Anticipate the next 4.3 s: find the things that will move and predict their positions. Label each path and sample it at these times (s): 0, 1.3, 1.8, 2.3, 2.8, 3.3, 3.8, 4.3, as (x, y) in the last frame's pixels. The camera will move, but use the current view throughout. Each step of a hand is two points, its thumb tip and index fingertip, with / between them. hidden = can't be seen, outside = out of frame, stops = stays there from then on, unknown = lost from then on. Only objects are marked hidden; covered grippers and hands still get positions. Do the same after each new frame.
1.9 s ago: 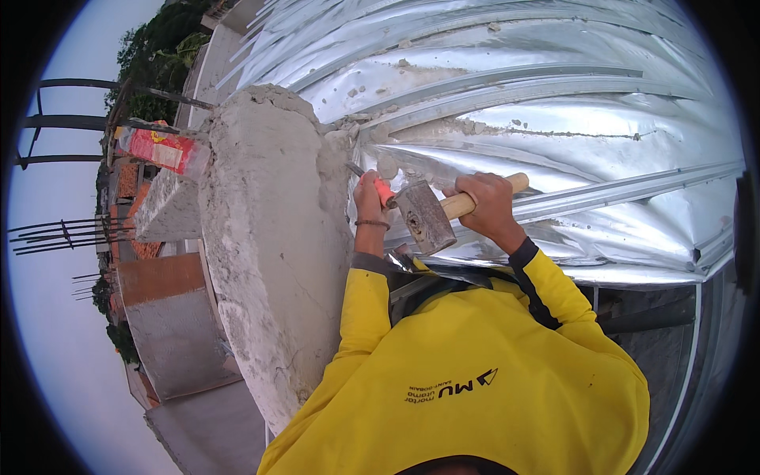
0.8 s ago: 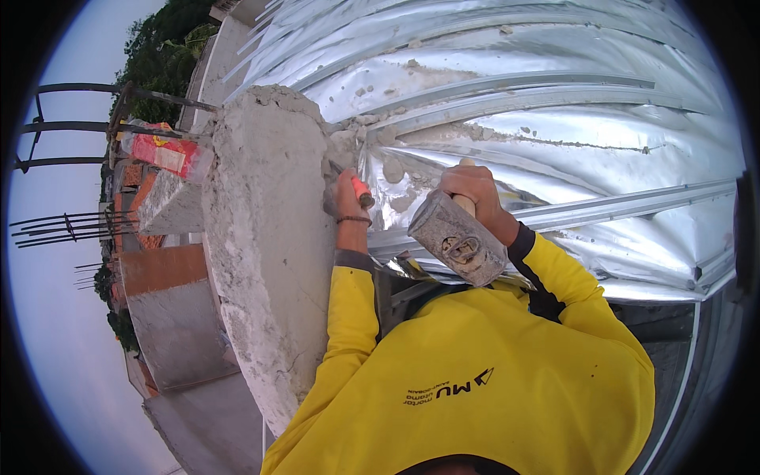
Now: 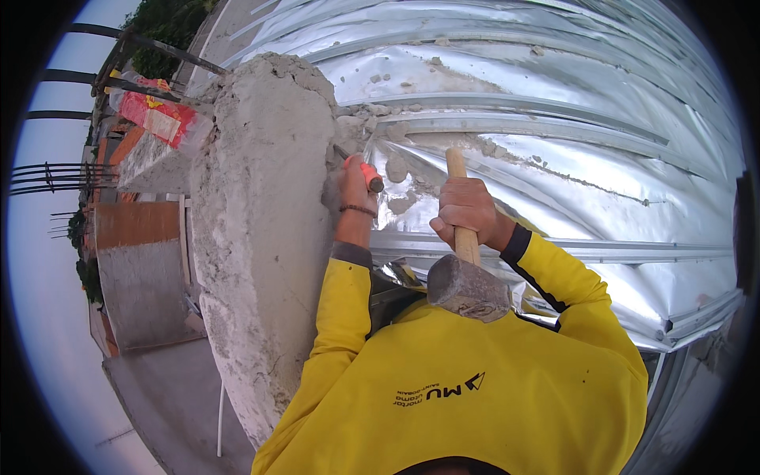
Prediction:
club hammer with wooden handle: (467, 243) (437, 233) (456, 238) (446, 199) (448, 276) (425, 293) (409, 238) (470, 259)
chisel with orange grip: (362, 170) (360, 174) (364, 160) (371, 173) (343, 202) (340, 203) (340, 189) (351, 180)
left hand: (357, 152)/(355, 162) (361, 160)/(359, 167) (363, 146)/(362, 154) (368, 160)/(368, 163) (344, 193)/(344, 196) (338, 191)/(345, 198) (344, 190)/(345, 188) (377, 185)/(359, 164)
right hand: (430, 216)/(443, 215) (424, 216)/(435, 216) (425, 208)/(439, 207) (442, 200)/(446, 192) (433, 258)/(447, 255) (412, 272)/(430, 272) (424, 243)/(424, 233) (465, 265)/(473, 263)

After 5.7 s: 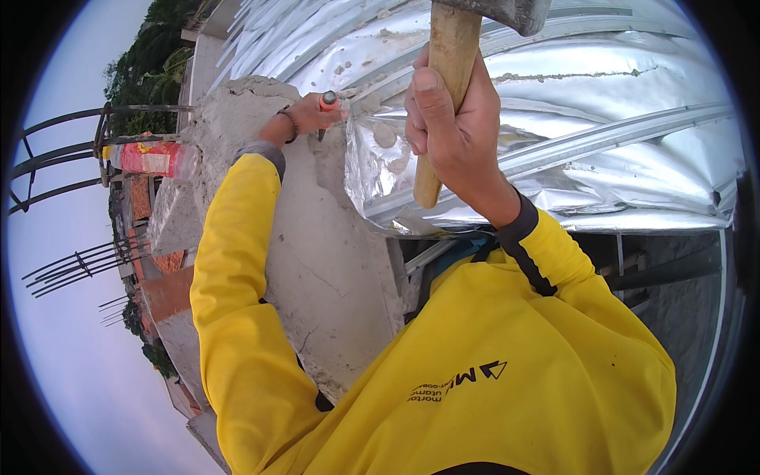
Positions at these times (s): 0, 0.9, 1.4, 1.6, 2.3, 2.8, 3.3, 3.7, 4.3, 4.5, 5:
club hammer with wooden handle: (451, 65) (379, 132) (374, 126) (391, 118) (507, 29) (493, 44) (436, 86) (391, 130) (372, 127) (383, 58) (406, 126)
chisel with orange grip: (325, 112) (323, 124) (324, 116) (325, 115) (339, 102) (332, 106) (323, 108) (318, 115) (309, 129) (313, 109) (319, 107)
left hand: (346, 115)/(332, 119) (335, 120)/(328, 122) (341, 108)/(332, 114) (342, 110)/(332, 117) (352, 110)/(338, 108) (346, 114)/(336, 111) (337, 116)/(329, 113) (336, 113)/(327, 113) (330, 114)/(317, 113) (332, 111)/(322, 112) (334, 106)/(328, 106)
right hand: (411, 85)/(412, 83) (363, 121)/(369, 122) (361, 120)/(368, 112) (377, 122)/(383, 125) (462, 28)/(449, 40) (461, 32)/(459, 61) (415, 83)/(419, 99) (373, 128)/(379, 135) (360, 128)/(371, 132) (356, 62)/(363, 82) (390, 130)/(398, 141)

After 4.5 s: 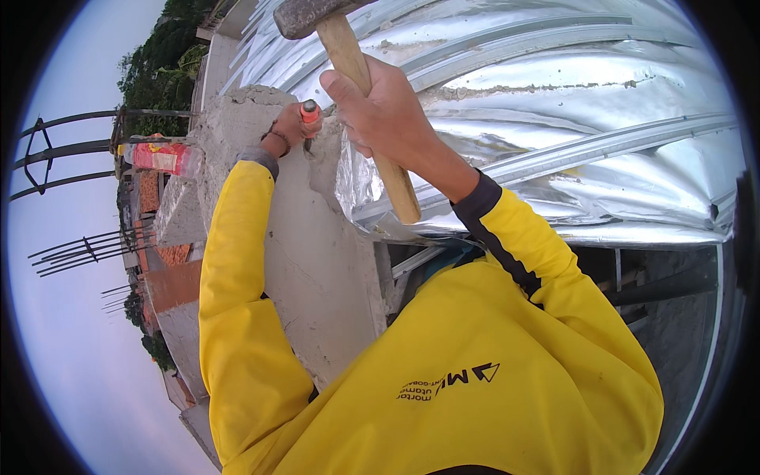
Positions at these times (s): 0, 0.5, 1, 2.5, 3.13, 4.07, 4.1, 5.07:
club hammer with wooden handle: (354, 77) (387, 138) (460, 64) (431, 50) (400, 44) (369, 121) (372, 117) (385, 40)
chisel with orange grip: (309, 119) (315, 117) (313, 92) (319, 104) (317, 106) (307, 106) (309, 103) (308, 93)
left hand: (325, 121)/(317, 122) (328, 116)/(323, 116) (327, 92)/(318, 93) (331, 111)/(321, 108) (329, 112)/(319, 110) (320, 107)/(315, 108) (322, 105)/(316, 106) (322, 93)/(314, 95)
right hand: (328, 82)/(337, 99) (371, 142)/(381, 152) (434, 59)/(435, 78) outside/(420, 5) (363, 44)/(369, 53) (354, 127)/(365, 138) (356, 122)/(367, 135) (361, 35)/(364, 52)

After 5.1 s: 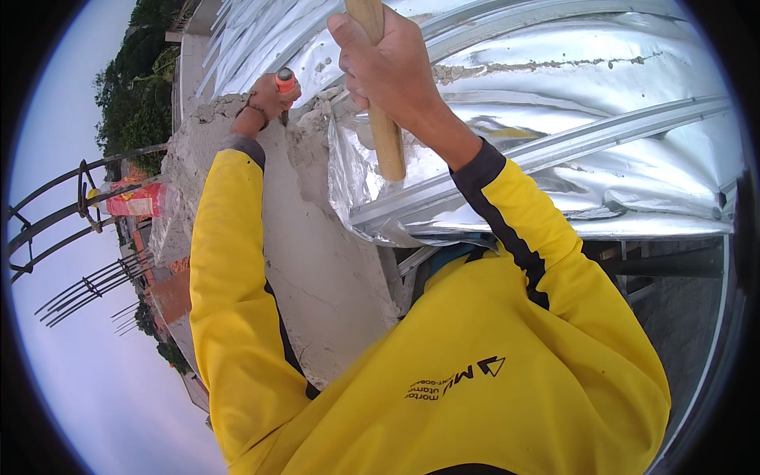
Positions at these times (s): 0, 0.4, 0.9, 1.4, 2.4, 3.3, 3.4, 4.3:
club hammer with wooden handle: (368, 30) (346, 93) (327, 104) (330, 100) (329, 114) (279, 57) (288, 61) (402, 74)
chisel with orange grip: (285, 90) (282, 91) (283, 110) (286, 104) (297, 111) (296, 114) (298, 113) (330, 113)
left hand: (300, 88)/(292, 91) (297, 88)/(290, 91) (293, 94)/(286, 98) (298, 97)/(289, 101) (308, 103)/(298, 108) (313, 110)/(305, 113) (315, 107)/(307, 109) (338, 101)/(332, 103)
right hand: (336, 28)/(343, 47) (327, 92)/(339, 106) (314, 113)/(327, 120) (315, 113)/(330, 120) (311, 113)/(325, 114) (262, 86)/(282, 80) (272, 90)/(289, 83) (375, 88)/(398, 99)

